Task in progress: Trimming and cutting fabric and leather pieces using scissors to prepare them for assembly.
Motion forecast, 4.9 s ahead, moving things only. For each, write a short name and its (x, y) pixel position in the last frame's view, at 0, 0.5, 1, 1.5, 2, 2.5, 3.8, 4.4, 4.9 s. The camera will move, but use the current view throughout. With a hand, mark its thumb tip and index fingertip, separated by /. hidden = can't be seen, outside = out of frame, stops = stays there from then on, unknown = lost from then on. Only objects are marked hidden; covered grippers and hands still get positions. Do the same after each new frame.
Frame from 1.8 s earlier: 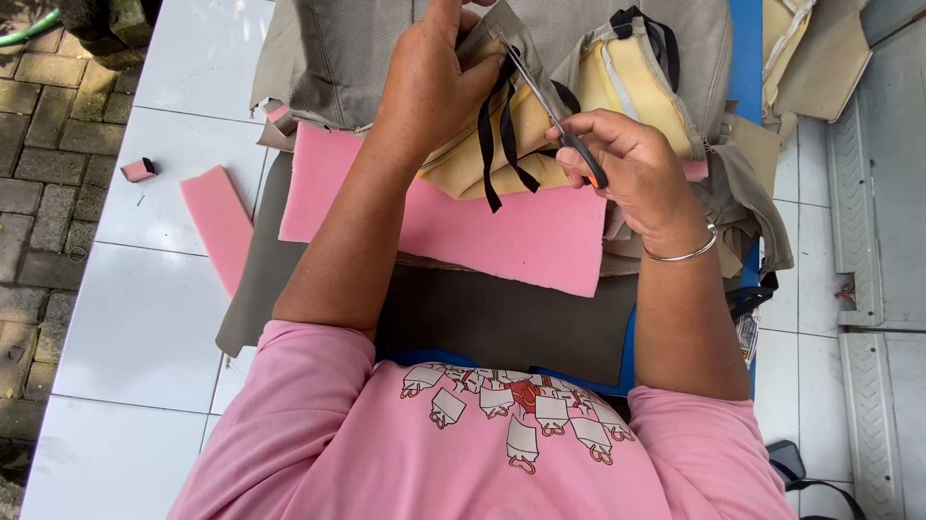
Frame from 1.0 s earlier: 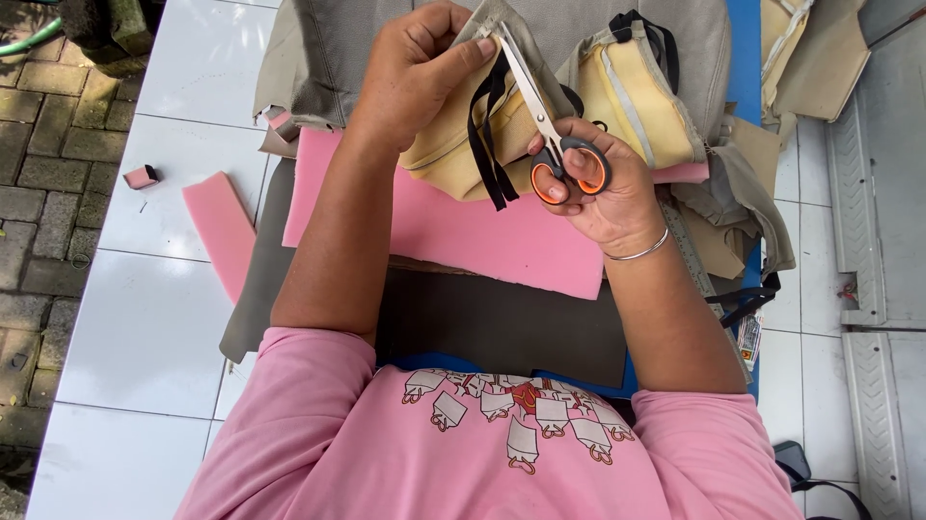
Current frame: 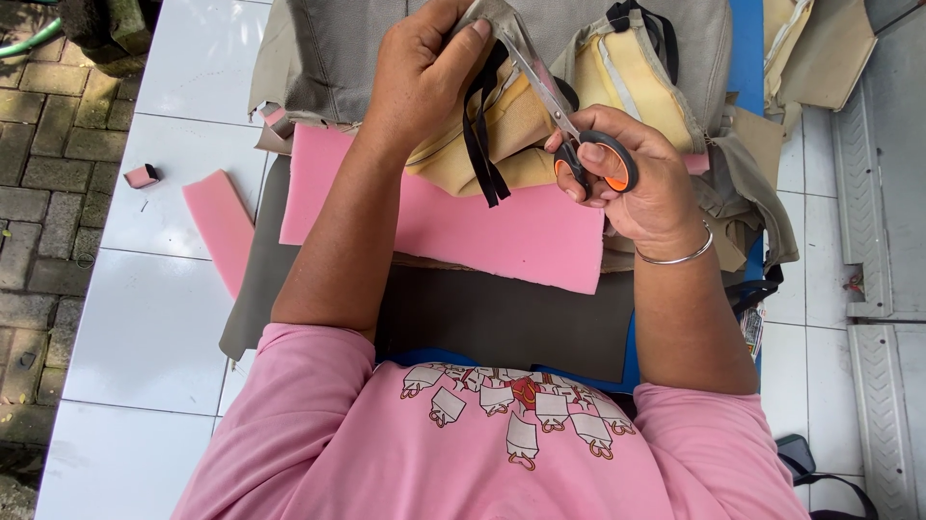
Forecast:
scissors with black and orange handles: (566, 126) (532, 129) (535, 132) (527, 136) (532, 125) (540, 130) (529, 133) stops
gray seat cover with yellow foam lining: (517, 91) (515, 85) (515, 83) (528, 84) (533, 85) stops
left hand: (477, 27)/(475, 44) (473, 17)/(466, 39) (471, 11)/(471, 35) (474, 15)/(471, 41) (488, 9)/(452, 61) (479, 1)/(493, 1) (492, 17)/outside (489, 16)/outside (494, 21)/outside
right hand: (587, 148)/(561, 139) (536, 153)/(521, 144) (552, 158)/(518, 151) (546, 159)/(512, 151) (537, 148)/(517, 138) (553, 147)/(523, 150) (544, 150)/(509, 149) stops

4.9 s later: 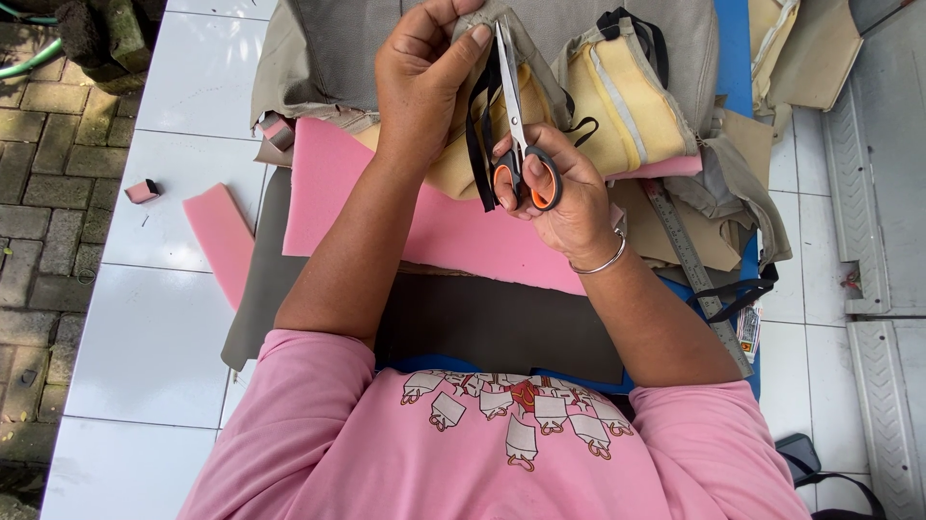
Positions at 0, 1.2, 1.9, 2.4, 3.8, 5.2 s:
scissors with black and orange handles: (518, 137) (527, 133) (525, 138) (522, 139) (529, 137) (550, 131)
right hand: (531, 159)/(504, 150) (528, 157)/(503, 145) (537, 156)/(505, 160) (539, 153)/(503, 162) (542, 151)/(507, 163) (570, 140)/(530, 160)

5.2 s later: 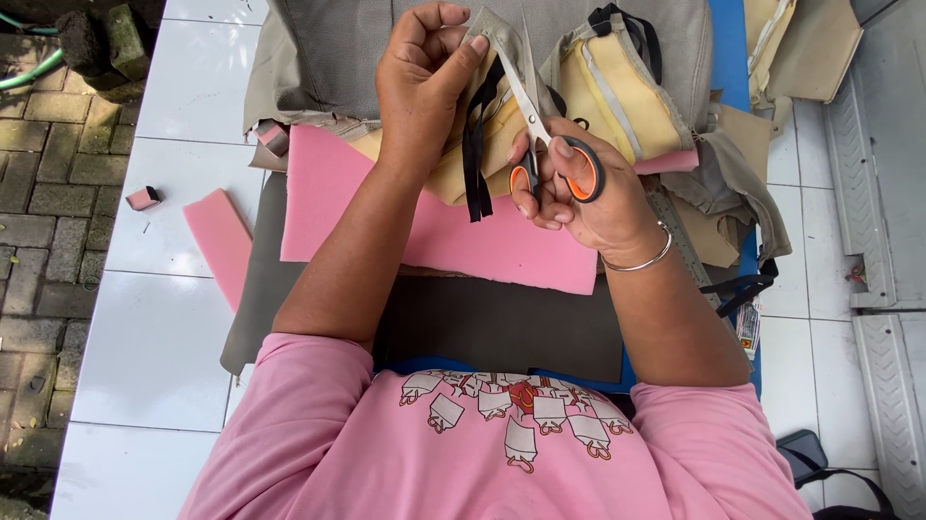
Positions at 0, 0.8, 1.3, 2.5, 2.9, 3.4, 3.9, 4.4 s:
scissors with black and orange handles: (538, 130) (521, 137) (524, 133) (523, 132) (533, 131) (559, 137) (544, 134) (551, 120)
gray seat cover with yellow foam lining: (509, 98) (531, 98) (530, 99) (529, 98) (515, 97) (510, 101) stops
left hand: (480, 41)/(462, 21) (486, 45)/(464, 31) (482, 43)/(456, 28) (477, 43)/(459, 27) (477, 42)/(478, 30) (486, 43)/(473, 45) (484, 55)/(472, 11) (486, 55)/(473, 12)
right hand: (558, 139)/(519, 159) (539, 139)/(500, 163) (538, 141)/(503, 159) (533, 144)/(506, 159) (533, 149)/(516, 156) (558, 161)/(544, 158) (542, 152)/(531, 161) (573, 124)/(529, 149)

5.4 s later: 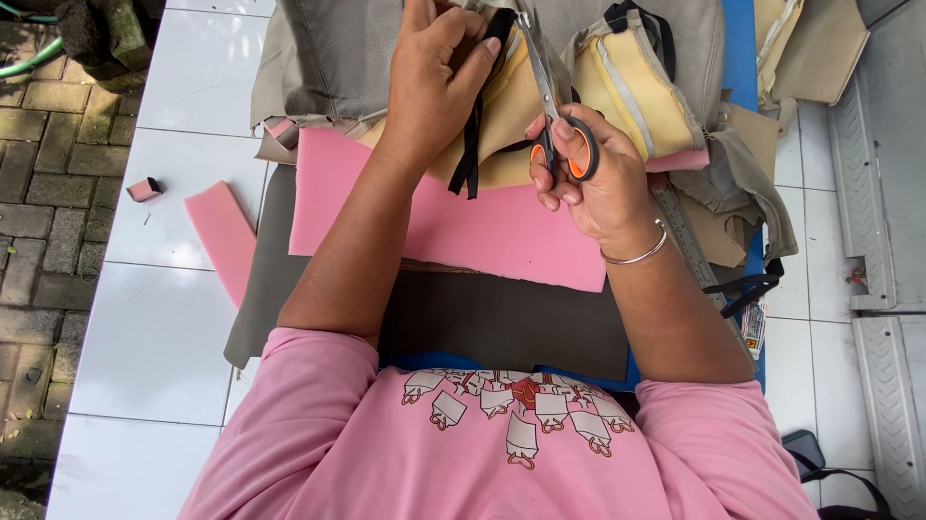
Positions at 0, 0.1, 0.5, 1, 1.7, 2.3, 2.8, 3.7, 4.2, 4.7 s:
scissors with black and orange handles: (551, 113) (552, 110) (551, 107) (592, 81) (537, 82) (586, 69) (673, 63) (615, 78) (582, 82) (556, 93)
gray seat cover with yellow foam lining: (514, 90) (515, 90) (512, 86) (511, 96) (501, 95) (518, 98) (538, 110) (522, 106) (533, 92) (500, 91)
black elastic strap: (473, 113) (471, 110) (473, 92) (470, 55) (439, 81) (501, 104) (505, 117) hidden hidden hidden
black elastic strap: hidden hidden (518, 145) (518, 145) (518, 145) (518, 145) (518, 145) (518, 145) (546, 153) (506, 92)
left hand: (492, 42)/(480, 50) (491, 44)/(478, 49) (458, 16)/(461, 10) (488, 72)/(463, 57) (435, 8)/(431, 24) (506, 36)/(510, 29) (506, 11)/(470, 59) (609, 126)/(587, 113) (543, 78)/(545, 61) (496, 25)/(498, 37)
right hand: (558, 119)/(534, 136) (560, 113)/(538, 132) (553, 114)/(538, 129) (563, 99)/(577, 78) (517, 111)/(539, 81) (559, 92)/(570, 64) (676, 33)/(668, 35) (592, 80)/(616, 68) (562, 95)/(568, 64) (555, 104)/(544, 116)

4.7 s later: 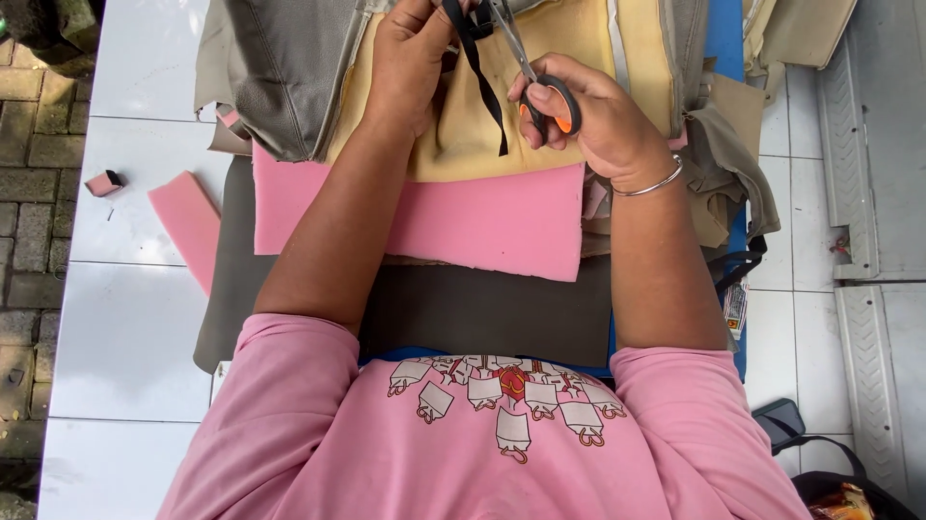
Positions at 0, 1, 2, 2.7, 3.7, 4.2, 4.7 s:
scissors with black and orange handles: (530, 75) (568, 84) (563, 97) (534, 103) (528, 92) (533, 87) (537, 85)
black elastic strap: (479, 72) (462, 82) (449, 86) (432, 75) stops
left hand: outside/(466, 11) (481, 36)/(467, 17) (479, 34)/(471, 20) (457, 13)/outside (456, 21)/outside (463, 28)/outside (461, 23)/outside
right hand: (528, 88)/(518, 100) (576, 97)/(560, 108) (570, 113)/(554, 124) (533, 124)/(524, 124) (530, 113)/(523, 113) (539, 105)/(525, 114) (543, 98)/(531, 115)

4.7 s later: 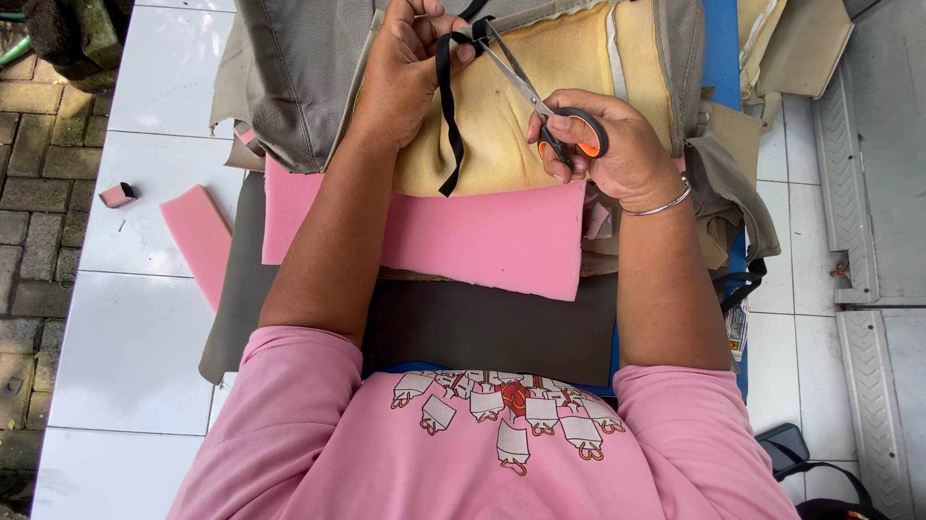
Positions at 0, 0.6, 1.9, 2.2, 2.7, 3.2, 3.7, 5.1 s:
scissors with black and orange handles: (543, 108) (523, 110) (516, 110) (511, 113) (522, 103) (530, 112) (515, 113) (531, 116)
left hand: (471, 49)/(441, 15) (467, 48)/(437, 14) (460, 48)/(433, 22) (461, 46)/(437, 26) (472, 64)/(450, 32) (465, 53)/(435, 26) (465, 50)/(429, 27) (464, 38)/(453, 41)
right hand: (548, 121)/(536, 136) (524, 126)/(519, 134) (518, 118)/(511, 135) (509, 126)/(505, 136) (525, 107)/(512, 125) (533, 116)/(528, 138) (512, 120)/(510, 135) (535, 123)/(533, 144)

